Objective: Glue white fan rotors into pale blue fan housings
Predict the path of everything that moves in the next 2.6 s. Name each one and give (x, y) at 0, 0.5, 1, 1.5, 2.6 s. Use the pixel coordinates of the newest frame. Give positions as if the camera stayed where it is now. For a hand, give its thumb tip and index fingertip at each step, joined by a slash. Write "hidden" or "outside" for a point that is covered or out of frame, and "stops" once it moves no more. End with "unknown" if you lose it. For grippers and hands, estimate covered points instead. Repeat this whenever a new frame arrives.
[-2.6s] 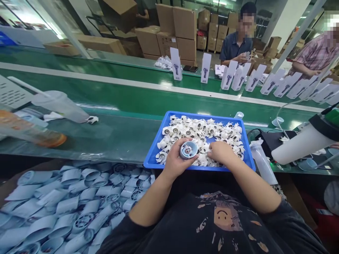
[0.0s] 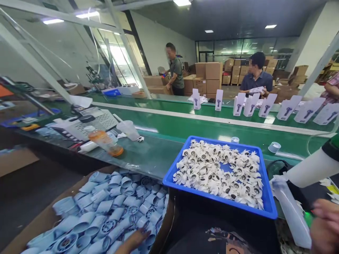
white glue dispenser bottle with green and black cap: (315, 167) (323, 180) (328, 189) outside (313, 186)
pale blue fan housing: hidden hidden (115, 189) (224, 202) (256, 225)

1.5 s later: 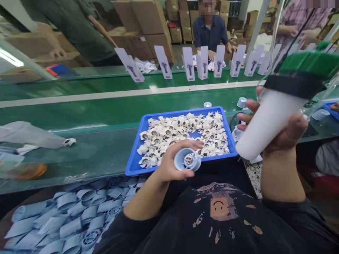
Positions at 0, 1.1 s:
white glue dispenser bottle with green and black cap: (274, 115) (244, 112)
pale blue fan housing: (187, 161) (218, 165)
left hand: (194, 180)/(196, 153) (236, 176)/(222, 162)
right hand: (299, 117)/(261, 90) (271, 95)/(233, 92)

